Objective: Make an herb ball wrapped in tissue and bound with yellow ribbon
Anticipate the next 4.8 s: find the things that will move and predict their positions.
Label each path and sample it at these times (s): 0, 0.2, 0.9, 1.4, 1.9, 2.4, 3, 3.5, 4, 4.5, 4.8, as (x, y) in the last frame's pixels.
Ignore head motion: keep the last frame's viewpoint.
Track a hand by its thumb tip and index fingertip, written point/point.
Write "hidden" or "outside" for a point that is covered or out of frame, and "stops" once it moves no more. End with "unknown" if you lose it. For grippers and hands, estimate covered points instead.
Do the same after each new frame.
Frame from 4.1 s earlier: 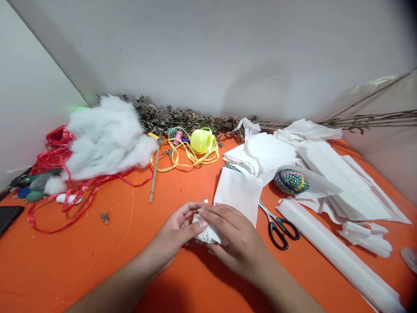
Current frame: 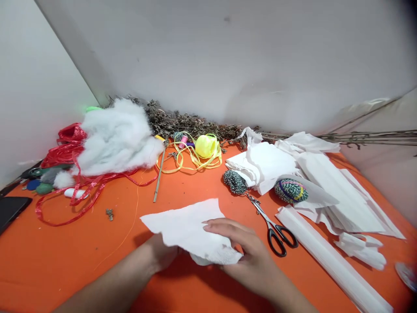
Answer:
white tissue-wrapped herb ball: (207, 258) (219, 242) (218, 222) (213, 223) (211, 222) (209, 223) (206, 231) (208, 232) (211, 232) stops
white square tissue sheet: (192, 230) (218, 213) (215, 230) (212, 232) (212, 231) (213, 232) (206, 244) (205, 245) (205, 233) (208, 240) (205, 246)
left hand: (200, 215)/(201, 206) (198, 214)/(201, 198) (211, 227)/(210, 208) (214, 230)/(215, 212) (212, 226)/(212, 210) (211, 225)/(212, 212) (211, 224)/(211, 211) (199, 206)/(211, 210) (209, 223)/(208, 208) (215, 237)/(212, 217) (214, 236)/(213, 218)
right hand: (211, 255)/(203, 232) (219, 256)/(216, 227) (218, 226)/(216, 215) (216, 225)/(215, 216) (219, 220)/(215, 214) (220, 218)/(215, 215) (221, 240)/(201, 220) (217, 239)/(198, 224) (214, 249)/(209, 227) (223, 219)/(210, 219) (222, 220)/(210, 211)

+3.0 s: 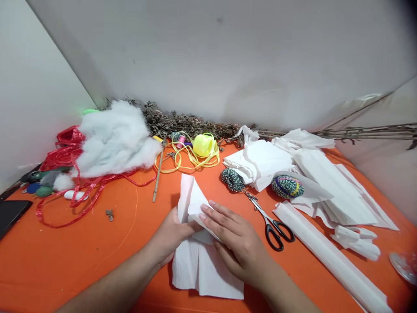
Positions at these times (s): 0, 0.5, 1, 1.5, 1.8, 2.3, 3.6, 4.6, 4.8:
white tissue-wrapped herb ball: (203, 228) (206, 228) (209, 228) (212, 229) (210, 229) hidden (211, 228) (200, 215) (199, 212)
white square tissue sheet: (204, 240) (203, 242) (202, 229) (206, 236) (203, 242) (197, 246) (198, 228) (193, 198) (195, 197)
left hand: (209, 221)/(208, 209) (196, 203)/(209, 208) (206, 220)/(206, 205) (212, 233)/(209, 214) (211, 231)/(210, 215) (207, 222)/(203, 210) (174, 192)/(182, 187) (211, 226)/(206, 207) (204, 219)/(198, 198)
right hand: (218, 236)/(199, 217) (214, 236)/(196, 221) (212, 244)/(206, 224) (220, 216)/(207, 216) (219, 216)/(208, 209) (211, 236)/(200, 210) (222, 221)/(216, 207) (208, 226)/(208, 204) (208, 223)/(206, 208)

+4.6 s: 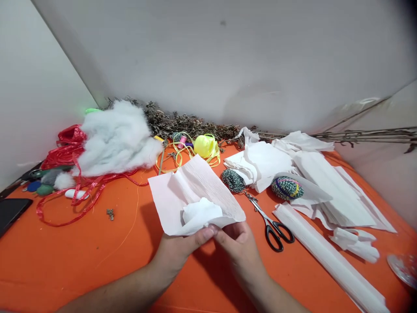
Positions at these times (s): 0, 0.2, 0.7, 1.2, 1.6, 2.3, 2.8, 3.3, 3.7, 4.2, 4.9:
white tissue-wrapped herb ball: (202, 215) (201, 211) (202, 215) (201, 215) (202, 216) (197, 213) (198, 211) (206, 217) (208, 218) stops
white square tissue sheet: (195, 198) (197, 197) (199, 199) (200, 199) (200, 199) (190, 199) (192, 195) (205, 198) (209, 198) stops
left hand: (213, 225)/(207, 207) (206, 219)/(199, 198) (207, 217)/(199, 198) (206, 216)/(199, 197) (209, 219)/(202, 199) (204, 213)/(198, 195) (213, 218)/(208, 199) (219, 231)/(217, 216) (216, 229)/(211, 207) (216, 233)/(211, 208) (217, 233)/(214, 212)
right hand: (210, 225)/(209, 204) (210, 223)/(207, 208) (222, 218)/(209, 201) (218, 215)/(206, 203) (221, 219)/(209, 202) (195, 235)/(206, 195) (206, 243)/(210, 197) (217, 218)/(207, 195) (229, 202)/(222, 204) (236, 205)/(214, 203) (223, 210)/(205, 211)

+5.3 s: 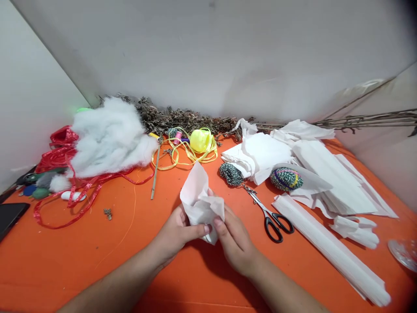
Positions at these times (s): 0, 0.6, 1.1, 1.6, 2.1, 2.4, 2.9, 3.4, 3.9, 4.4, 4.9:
white tissue-wrapped herb ball: (203, 219) (202, 222) (201, 216) (208, 223) (200, 215) (203, 217) (201, 217) (206, 228) (203, 226) (198, 221) (200, 218)
white square tissue sheet: (201, 203) (198, 207) (197, 202) (213, 209) (209, 201) (212, 203) (212, 205) (210, 227) (204, 225) (200, 218) (204, 213)
left hand: (213, 227)/(209, 205) (210, 224)/(204, 201) (206, 209)/(198, 193) (213, 227)/(208, 210) (204, 213)/(201, 203) (209, 219)/(207, 207) (208, 218)/(204, 207) (211, 239)/(215, 217) (212, 233)/(213, 213) (208, 221)/(207, 205) (203, 209)/(204, 200)
right hand: (214, 221)/(205, 196) (200, 238)/(193, 204) (199, 232)/(204, 191) (221, 201)/(212, 205) (237, 189)/(216, 187) (214, 206)/(197, 207) (234, 192)/(224, 179) (213, 235)/(211, 215) (223, 219)/(217, 218) (213, 225)/(204, 216) (215, 223)/(203, 212)

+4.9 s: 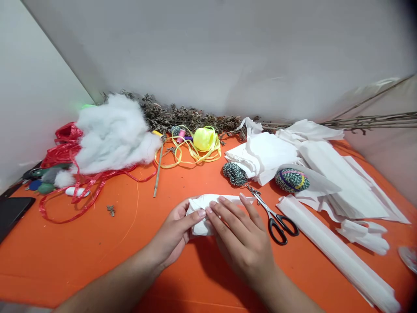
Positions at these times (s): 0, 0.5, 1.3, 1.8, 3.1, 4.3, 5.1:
white tissue-wrapped herb ball: (203, 217) (200, 218) (208, 231) (205, 225) (205, 231) (213, 212) (205, 219)
white square tissue sheet: (207, 213) (205, 213) (212, 227) (213, 220) (205, 233) (213, 212) (205, 219)
left hand: (206, 209)/(207, 199) (202, 206)/(204, 200) (214, 221)/(213, 213) (214, 223)/(209, 207) (207, 215)/(210, 206) (214, 220)/(209, 197) (216, 245)/(202, 193)
right hand: (218, 223)/(206, 212) (218, 222)/(222, 210) (232, 198)/(224, 197) (214, 211)/(203, 195) (199, 253)/(194, 210) (218, 207)/(209, 208) (218, 203)/(204, 211)

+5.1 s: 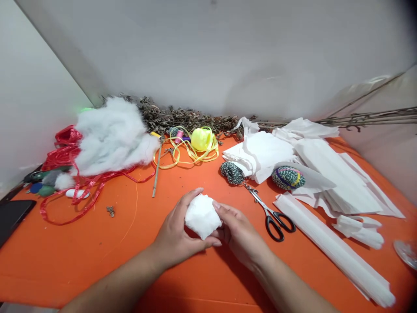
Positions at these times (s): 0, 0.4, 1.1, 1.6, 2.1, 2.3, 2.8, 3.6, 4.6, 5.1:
left hand: (214, 242)/(200, 192) (212, 235)/(202, 194) (206, 216)/(207, 197) (210, 226)/(210, 202) (205, 219)/(203, 193) (204, 215)/(201, 194) (206, 215)/(200, 203) (205, 216)/(201, 207) (204, 211)/(201, 212) (201, 208)/(195, 210)
right hand: (215, 201)/(202, 209) (212, 203)/(199, 209) (213, 210)/(203, 202) (213, 210)/(203, 205) (213, 222)/(205, 208) (210, 223)/(205, 208) (209, 221)/(205, 209) (213, 215)/(206, 212) (211, 218)/(201, 213) (210, 224)/(197, 214)

